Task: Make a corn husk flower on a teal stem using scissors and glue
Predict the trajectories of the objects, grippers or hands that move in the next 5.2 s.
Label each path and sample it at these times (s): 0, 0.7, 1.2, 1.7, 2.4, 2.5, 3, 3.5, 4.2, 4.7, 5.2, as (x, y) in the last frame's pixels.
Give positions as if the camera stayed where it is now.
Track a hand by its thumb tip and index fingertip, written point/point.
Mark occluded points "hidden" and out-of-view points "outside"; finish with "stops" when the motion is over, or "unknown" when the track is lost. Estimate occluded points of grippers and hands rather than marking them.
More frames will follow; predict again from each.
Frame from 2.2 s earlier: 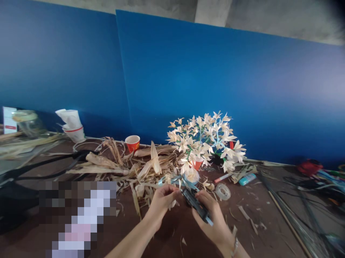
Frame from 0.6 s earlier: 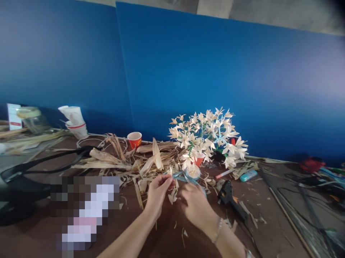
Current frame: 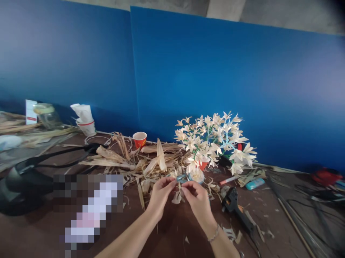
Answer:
black hot glue gun: (236, 207) (236, 207) (236, 207) (236, 207) (236, 207) (236, 207) (236, 207) (233, 203) (230, 199) (191, 201) (191, 201)
small corn husk flower on teal stem: (176, 177) (183, 184) (183, 186) (182, 186) (181, 186) (182, 186) (182, 186) (182, 179) stops
left hand: (178, 181)/(176, 182) (184, 187)/(182, 190) (186, 190)/(183, 191) (183, 190)/(183, 193) (183, 191)/(183, 193) (183, 192)/(184, 194) (185, 190)/(184, 194) (182, 182)/(181, 190) (181, 181)/(182, 187) stops
right hand: (183, 188)/(181, 188) (188, 186)/(187, 184) (189, 187)/(184, 186) (188, 189)/(182, 186) (188, 190)/(182, 185) (189, 191)/(181, 186) (189, 191)/(182, 183) (209, 189)/(205, 187) (237, 210)/(235, 202) (195, 207)/(192, 203) (194, 208)/(189, 200)

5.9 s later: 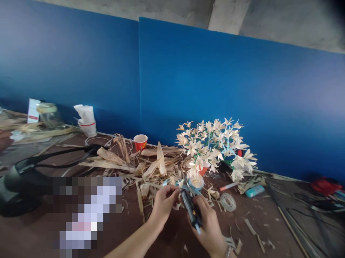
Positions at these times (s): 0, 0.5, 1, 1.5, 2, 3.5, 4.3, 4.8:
black hot glue gun: (191, 209) (192, 209) (192, 209) (191, 209) (191, 210) (233, 217) stops
small corn husk flower on teal stem: (180, 185) (180, 185) (180, 185) (181, 186) (181, 186) (175, 178) (183, 188) (182, 187)
left hand: (182, 188)/(181, 192) (182, 188)/(181, 192) (182, 188)/(181, 192) (182, 188)/(181, 193) (183, 189)/(181, 193) (175, 182)/(174, 184) (184, 193)/(183, 197) (184, 191)/(181, 195)
right hand: (193, 214)/(190, 207) (194, 214)/(191, 208) (194, 214)/(191, 208) (195, 214)/(192, 207) (195, 215)/(191, 208) (180, 208)/(173, 203) (190, 191)/(191, 190) (190, 195)/(188, 191)

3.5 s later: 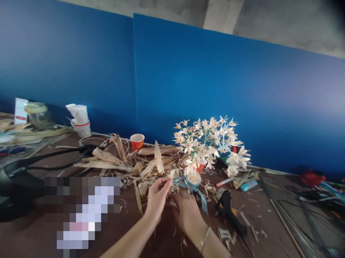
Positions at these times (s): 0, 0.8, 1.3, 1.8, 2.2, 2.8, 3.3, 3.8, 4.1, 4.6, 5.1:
small corn husk flower on teal stem: (173, 176) (181, 185) (180, 184) (181, 185) (182, 187) (182, 188) (182, 187) (184, 187) (186, 188) (185, 188) (185, 191)
left hand: (173, 179)/(172, 182) (182, 190)/(181, 193) (182, 188)/(179, 192) (182, 189)/(180, 192) (183, 191)/(181, 193) (184, 191)/(182, 195) (183, 192)/(182, 197) (184, 191)/(182, 195) (184, 192)/(183, 196) (184, 193)/(182, 191) (184, 195)/(183, 195)
right hand: (178, 205)/(171, 200) (188, 188)/(188, 187) (187, 191)/(186, 188) (187, 189)/(186, 190) (185, 191)/(184, 192) (186, 191)/(184, 191) (185, 191)/(184, 191) (192, 185)/(189, 182) (190, 186)/(189, 187) (190, 186)/(189, 190) (189, 188)/(187, 189)

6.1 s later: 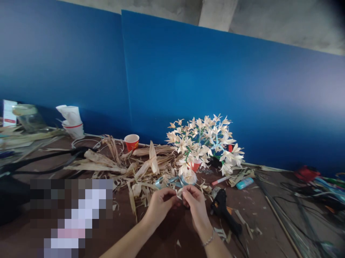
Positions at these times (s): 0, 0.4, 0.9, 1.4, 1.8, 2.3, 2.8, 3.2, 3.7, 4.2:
black hot glue gun: (223, 209) (223, 209) (223, 209) (223, 209) (223, 209) (223, 209) (223, 209) (220, 205) (210, 205) (190, 207)
small corn husk flower on teal stem: (180, 193) (179, 193) (179, 194) (179, 194) (179, 193) (179, 193) (181, 192) (176, 187) (176, 189) (177, 190)
left hand: (180, 197)/(179, 198) (180, 197)/(178, 198) (179, 196)/(178, 200) (179, 196)/(178, 199) (179, 196)/(178, 200) (180, 197)/(177, 201) (180, 194)/(176, 196) (177, 190)/(173, 195) stops
right hand: (182, 190)/(182, 195) (181, 190)/(180, 198) (181, 190)/(181, 199) (181, 191)/(181, 197) (181, 190)/(181, 198) (180, 191)/(181, 197) (186, 185)/(185, 193) (230, 215)/(229, 203) (209, 207)/(207, 206) (193, 211)/(190, 210)

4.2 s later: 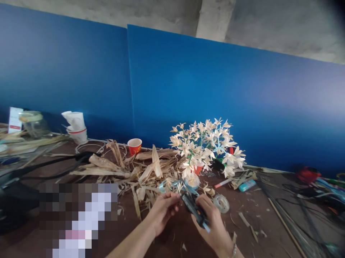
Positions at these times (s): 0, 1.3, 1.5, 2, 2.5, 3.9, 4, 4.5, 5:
black hot glue gun: (195, 210) (197, 211) (196, 212) (206, 205) (224, 211) (227, 214) stops
small corn husk flower on teal stem: (181, 193) (182, 194) (182, 194) (180, 193) (175, 186) (177, 187) stops
left hand: (182, 195)/(178, 201) (182, 196)/(178, 201) (182, 196)/(178, 200) (181, 198)/(180, 202) (175, 187)/(174, 189) (177, 189)/(175, 191) (177, 189)/(175, 192) (179, 192)/(176, 195) (179, 192)/(176, 195)
right hand: (197, 214)/(195, 212) (199, 217)/(196, 211) (200, 218)/(196, 212) (212, 216)/(208, 213) (233, 225)/(230, 212) (183, 192)/(181, 195) stops

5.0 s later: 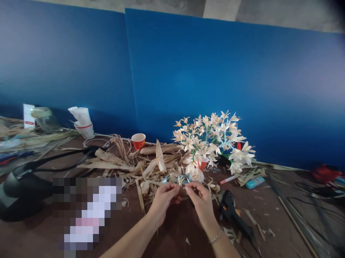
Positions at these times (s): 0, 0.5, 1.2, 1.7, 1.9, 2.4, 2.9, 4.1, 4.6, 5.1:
small corn husk flower on teal stem: (181, 183) (182, 186) (183, 187) (183, 187) (183, 187) (186, 190) (187, 191) (186, 191) (187, 189) (186, 185)
left hand: (182, 187)/(179, 191) (183, 189)/(180, 192) (185, 190)/(183, 193) (184, 191)/(183, 193) (183, 191)/(182, 193) (186, 193)/(184, 192) (188, 192)/(187, 192) (186, 193)/(185, 196) (186, 192)/(187, 191) (180, 184)/(179, 189)
right hand: (187, 187)/(185, 188) (188, 190)/(186, 191) (189, 191)/(186, 191) (188, 191)/(185, 191) (188, 191)/(187, 189) (190, 187)/(189, 194) (190, 188)/(190, 195) (190, 189)/(190, 197) (191, 188)/(190, 197) (195, 186)/(196, 194)

